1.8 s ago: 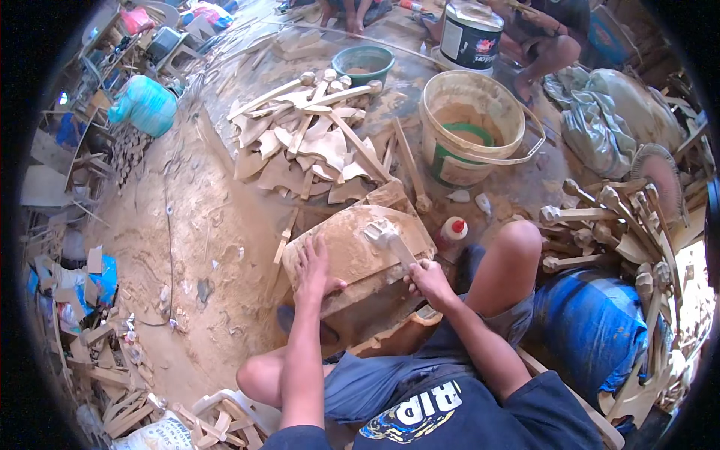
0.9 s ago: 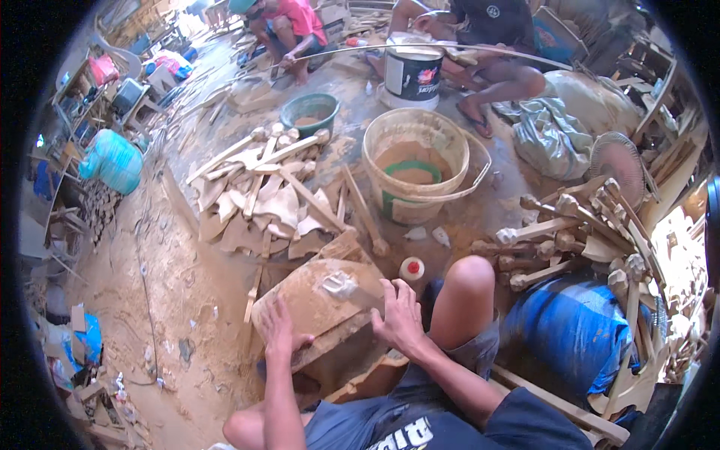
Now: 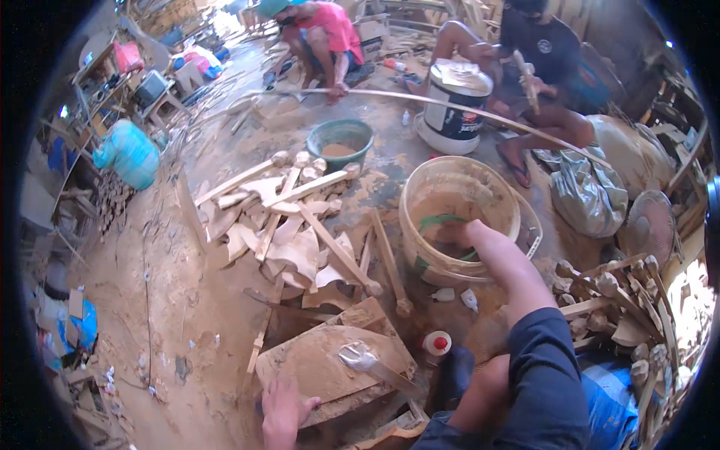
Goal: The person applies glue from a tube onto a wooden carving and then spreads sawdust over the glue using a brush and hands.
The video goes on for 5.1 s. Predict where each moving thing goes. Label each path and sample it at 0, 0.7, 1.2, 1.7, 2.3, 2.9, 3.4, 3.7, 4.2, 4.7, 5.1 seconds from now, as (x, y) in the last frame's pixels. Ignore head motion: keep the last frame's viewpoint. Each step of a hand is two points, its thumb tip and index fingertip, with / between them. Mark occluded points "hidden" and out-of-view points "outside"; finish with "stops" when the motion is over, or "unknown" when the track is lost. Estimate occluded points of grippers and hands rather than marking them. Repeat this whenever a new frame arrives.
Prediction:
arched wooden board: (331, 365) (310, 373) (307, 376) (307, 375) (314, 373) (313, 372) (313, 374) (314, 372) (301, 382) stops
round green sieve: (447, 235) (447, 235) (447, 235) (447, 235) (427, 239) (434, 220) (446, 205) (448, 184) (378, 346) (378, 367) (382, 369)
left hand: (317, 402)/(289, 379) (315, 403)/(288, 386) (320, 403)/(295, 390) (322, 403)/(296, 389) (314, 411)/(289, 400) (324, 405)/(299, 393) (324, 408)/(300, 395) (325, 406)/(300, 393) (300, 401)/(276, 389) stops
right hand: (447, 239)/(437, 232) (433, 222)/(426, 221) (357, 332)/(347, 334) (355, 334)/(343, 334) (453, 237)/(453, 232) (474, 207)/(471, 196) (480, 192)/(474, 182) (478, 188)/(470, 173) (392, 313)/(379, 293) (379, 330)/(362, 316) (377, 333)/(361, 320)

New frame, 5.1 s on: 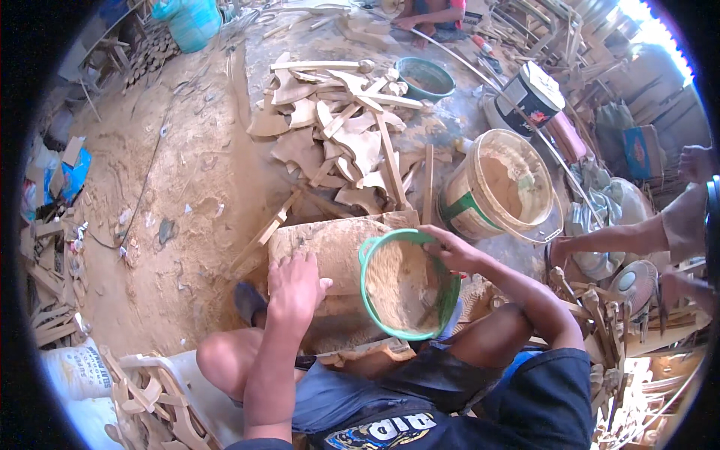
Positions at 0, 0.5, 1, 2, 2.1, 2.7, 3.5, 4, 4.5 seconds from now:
arched wooden board: (338, 260) (340, 257) (344, 258) (342, 257) (345, 258) (370, 258) (357, 253) stops
flat wooden spreading stick: (409, 289) (409, 289) (409, 289) (409, 289) (409, 289) (409, 289) (406, 279) (407, 276) (390, 277)
round green sieve: (408, 283) (409, 273) (411, 260) (408, 251) (412, 240) (522, 180) (502, 198) stops
left hand: (328, 282)/(309, 256) (328, 282)/(309, 256) (328, 283)/(310, 259) (329, 282)/(310, 260) (329, 281)/(310, 259) (343, 280)/(325, 260) (327, 295)/(317, 232) (324, 296)/(307, 232) (325, 298)/(310, 235)
right hand: (428, 245)/(418, 228) (432, 245)/(420, 229) (438, 237)/(427, 221) (443, 229)/(434, 214) (451, 220)/(443, 203) (556, 192)/(562, 188) (399, 306)/(413, 286) (409, 296)/(411, 277) (392, 294)/(394, 279)

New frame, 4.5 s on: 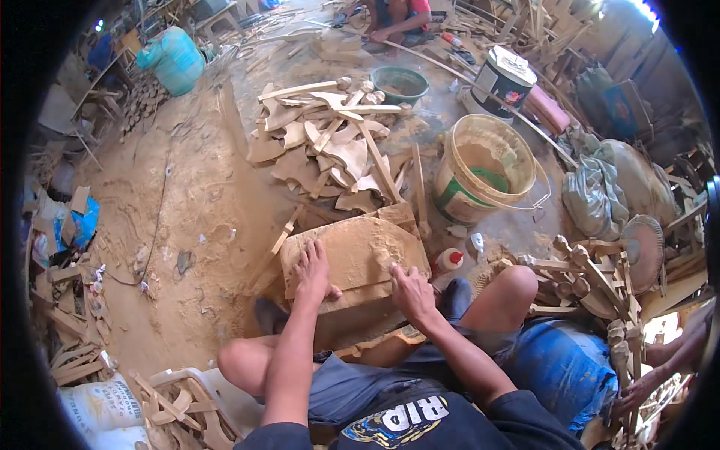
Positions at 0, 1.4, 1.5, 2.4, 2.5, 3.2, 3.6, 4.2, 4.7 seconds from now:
flat wooden spreading stick: (390, 264) (398, 258) (399, 267) (394, 253) (393, 256) (395, 265) (401, 267) (386, 247) (391, 239)
right hand: (395, 280)/(395, 267) (404, 260)/(401, 269) (404, 269)/(398, 280) (403, 278)/(396, 253) (402, 282)/(396, 257) (406, 296)/(401, 269) (413, 291)/(404, 270) (401, 259)/(398, 250) (397, 246)/(398, 240)

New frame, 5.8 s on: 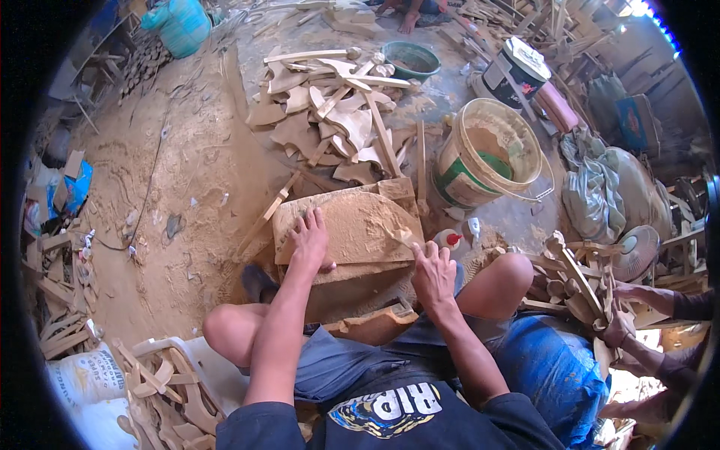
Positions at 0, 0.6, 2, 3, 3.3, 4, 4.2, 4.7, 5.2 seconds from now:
arched wooden board: (352, 229) (346, 220) (347, 219) hidden hidden (338, 217) (293, 199) (127, 284) (151, 272)
flat wooden spreading stick: (408, 242) (388, 240) (391, 236) (391, 218) (392, 223) (393, 216) (353, 186) (125, 216) (157, 226)
left hand: (332, 267)/(316, 208) (331, 263)/(300, 212) (333, 263)/(303, 211) unknown
right hand: (423, 265)/(418, 244) (397, 265)/(398, 241) (398, 243)/(393, 251) (400, 246)/(396, 220) (402, 246)/(399, 224) (411, 230)/(405, 220) (388, 194)/(367, 185) (139, 210)/(126, 205) (177, 223)/(168, 213)

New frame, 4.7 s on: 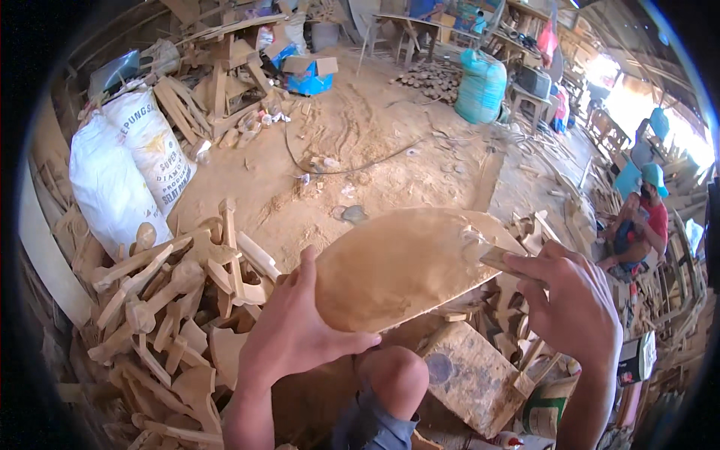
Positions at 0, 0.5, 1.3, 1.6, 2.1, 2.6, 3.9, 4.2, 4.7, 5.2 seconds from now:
arched wooden board: (405, 265) (409, 276) (476, 385) stops
flat wooden spreading stick: (504, 261) (479, 279) (497, 426) (481, 431) (498, 413) (492, 425) (492, 417) (493, 398) (499, 421) (496, 416)
left hand: (371, 340)/(304, 249) (369, 337)/(315, 252) (435, 397)/(463, 350) (436, 400)/(465, 353) (441, 403)/(463, 352) stops
right hand: (533, 288)/(517, 261) (509, 307)/(494, 284) (504, 429)/(493, 432) (487, 440)/(477, 443) (493, 426)/(495, 419) (484, 436)/(494, 424) (488, 432)/(493, 427) (487, 414)/(492, 408) (496, 436)/(492, 437) (493, 425)/(484, 429)

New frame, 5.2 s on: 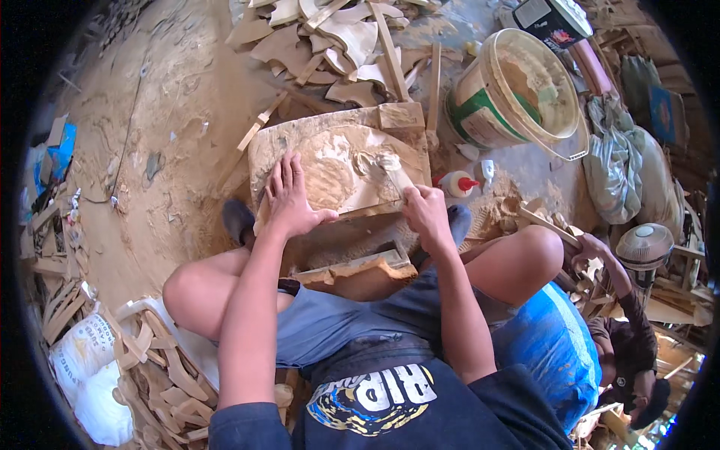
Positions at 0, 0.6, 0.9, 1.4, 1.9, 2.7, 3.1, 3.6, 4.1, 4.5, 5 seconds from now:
arched wooden board: (344, 171) hidden hidden hidden (337, 172) (329, 174) stops
flat wooden spreading stick: (399, 179) (422, 197) (404, 181) (392, 202) (377, 175) (362, 168) (356, 169) (352, 167) (367, 155) (376, 161) (369, 154)
right hand: (407, 192)/(402, 206) (434, 209)/(428, 218) (417, 196)/(414, 197) (404, 229)/(403, 202) (391, 193)/(393, 186) (385, 172)/(380, 166) (378, 179)/(378, 176) (374, 182)/(371, 176) (387, 170)/(389, 165) (394, 172)/(396, 168) (385, 166)/(388, 164)

